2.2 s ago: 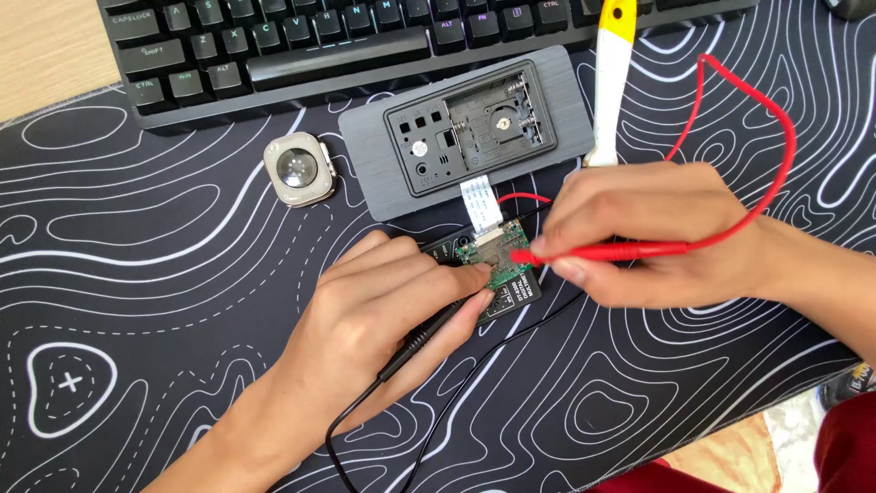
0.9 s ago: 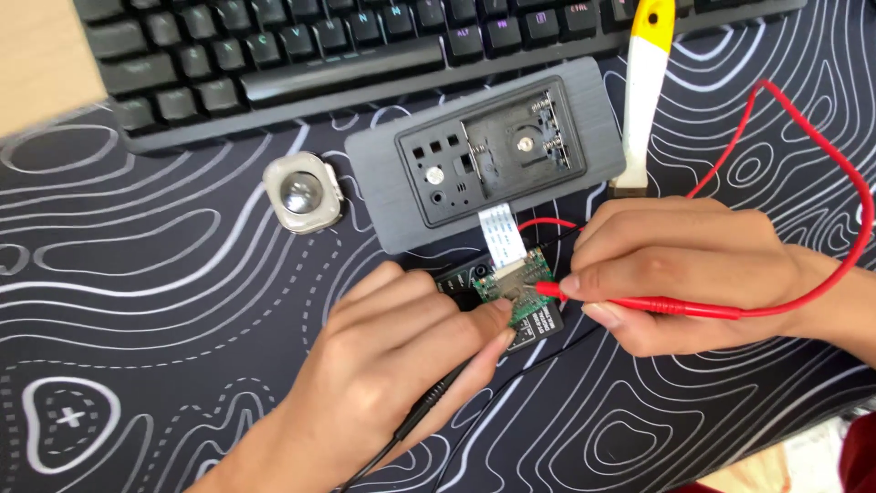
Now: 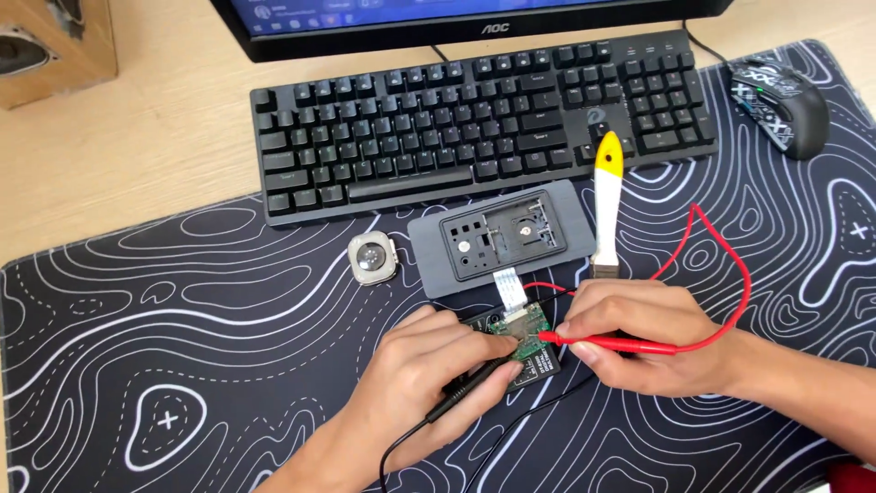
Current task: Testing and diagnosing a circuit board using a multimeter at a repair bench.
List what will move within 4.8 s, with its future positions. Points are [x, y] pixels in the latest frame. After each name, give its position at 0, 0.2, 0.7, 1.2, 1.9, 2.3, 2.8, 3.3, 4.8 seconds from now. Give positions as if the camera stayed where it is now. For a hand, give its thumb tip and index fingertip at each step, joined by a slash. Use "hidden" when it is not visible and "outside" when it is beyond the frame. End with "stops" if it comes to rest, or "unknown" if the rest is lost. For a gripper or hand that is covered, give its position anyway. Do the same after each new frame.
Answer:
red multimeter probe: [606, 342] [606, 341] [635, 312] [828, 107] [837, 119] [672, 316] [597, 331] [606, 335] [630, 362]
black multimeter probe: [465, 386] [464, 386] [460, 385] [459, 390] [459, 388] [455, 388] [450, 397] hidden hidden
left hand: [517, 370]/[516, 352] [513, 367]/[514, 352] [504, 366]/[512, 346] [506, 369]/[511, 353] [504, 366]/[509, 350] [503, 356]/[504, 348] [509, 353]/[510, 338] [511, 346]/[493, 362] [508, 341]/[465, 383]
right hand: [575, 352]/[565, 337] [574, 350]/[563, 335] [597, 330]/[589, 340] [777, 88]/[783, 119] [777, 121]/[754, 160] [664, 337]/[654, 344] [604, 347]/[574, 320] [625, 345]/[589, 319] [654, 373]/[612, 344]

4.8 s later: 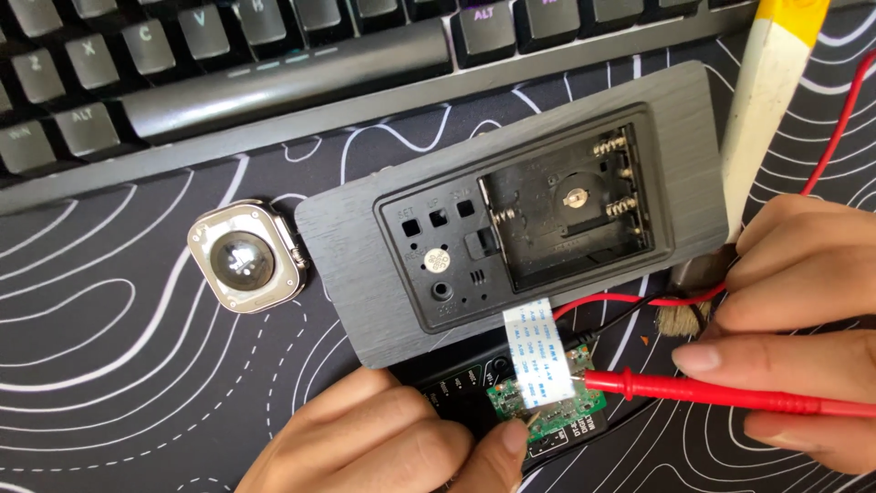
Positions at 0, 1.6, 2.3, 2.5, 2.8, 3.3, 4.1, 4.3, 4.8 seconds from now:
red multimeter probe: [719, 394] [686, 400] [650, 400] [646, 399] [642, 394] [646, 402] [638, 401] [639, 403] [629, 409]
left hand: [523, 401]/[448, 491] [528, 408]/[483, 465] [520, 407]/[473, 480] [522, 405]/[470, 479] [524, 409]/[468, 480] [526, 417]/[464, 478] stops
right hand: [758, 416]/[691, 362] [708, 419]/[669, 382] [662, 395]/[640, 380] [678, 390]/[636, 376] [679, 380]/[637, 373] [684, 399]/[656, 387] [659, 397]/[634, 382] [662, 388]/[645, 383] [652, 408]/[626, 391]

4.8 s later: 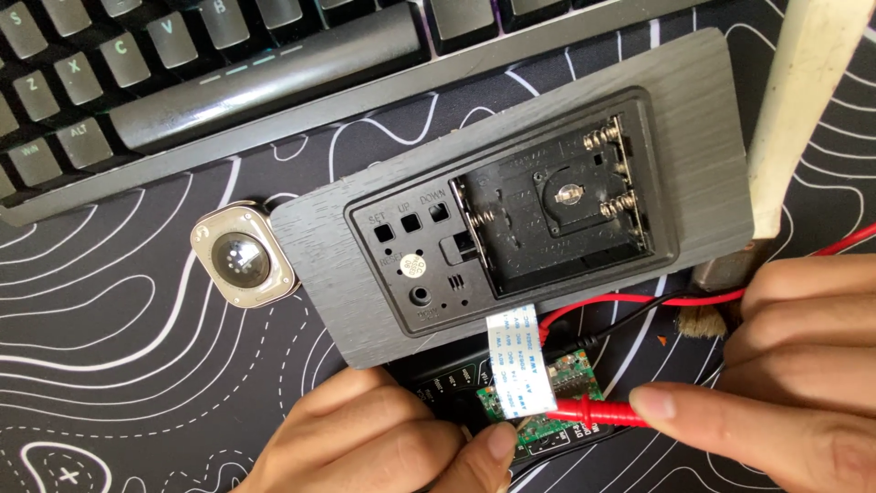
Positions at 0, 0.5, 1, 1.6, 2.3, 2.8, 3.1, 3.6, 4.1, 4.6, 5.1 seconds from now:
red multimeter probe: [635, 416] [644, 406] [629, 410] [699, 411] outside [696, 415] [684, 401] [673, 388] [673, 384] [746, 475] [679, 414]
left hand: [517, 420]/[454, 479] [518, 417]/[451, 492] [520, 416]/outside [522, 412]/[485, 465] [510, 477]/[497, 464] outside/[501, 461] outside/[469, 479] outside outside outside/[507, 480] outside/[513, 472]
right hand: [662, 416]/[631, 398] [674, 376]/[646, 382] [654, 391]/[623, 387] [766, 395]/[670, 365] outside/[753, 426] [735, 429]/[659, 376] [705, 412]/[640, 370] [710, 403]/[644, 359] [712, 399]/[647, 352] [840, 489]/[701, 424] [706, 431]/[646, 384]

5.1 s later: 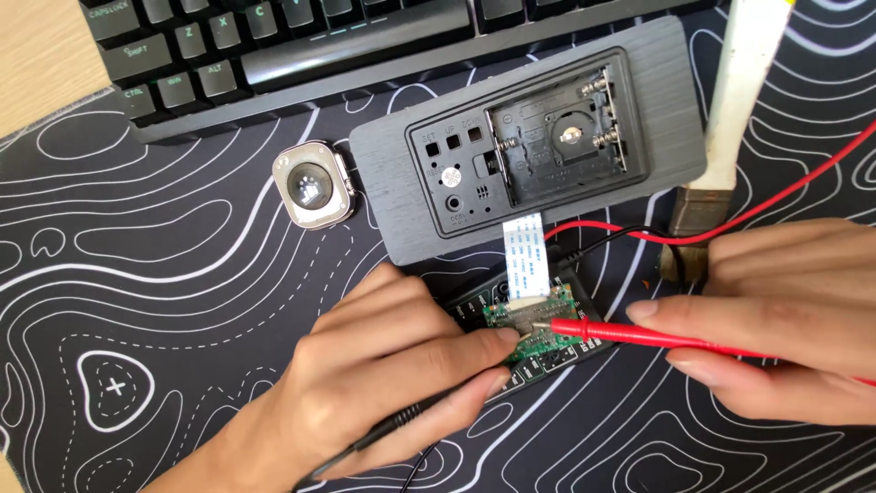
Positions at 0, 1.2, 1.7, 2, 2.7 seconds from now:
red multimeter probe: [654, 338] [666, 367] [655, 390] [650, 367] [652, 346]
black multimeter probe: [394, 420] [415, 408] [410, 404] [401, 418] [401, 417]
left hand: [504, 375]/[516, 340] [496, 402]/[510, 372] [493, 394]/[503, 370] [491, 404]/[507, 381] [483, 386]/[494, 369]
right hand: [678, 359]/[627, 308] [622, 370]/[583, 355] [593, 384]/[591, 377] [599, 371]/[572, 351] [596, 340]/[575, 324]

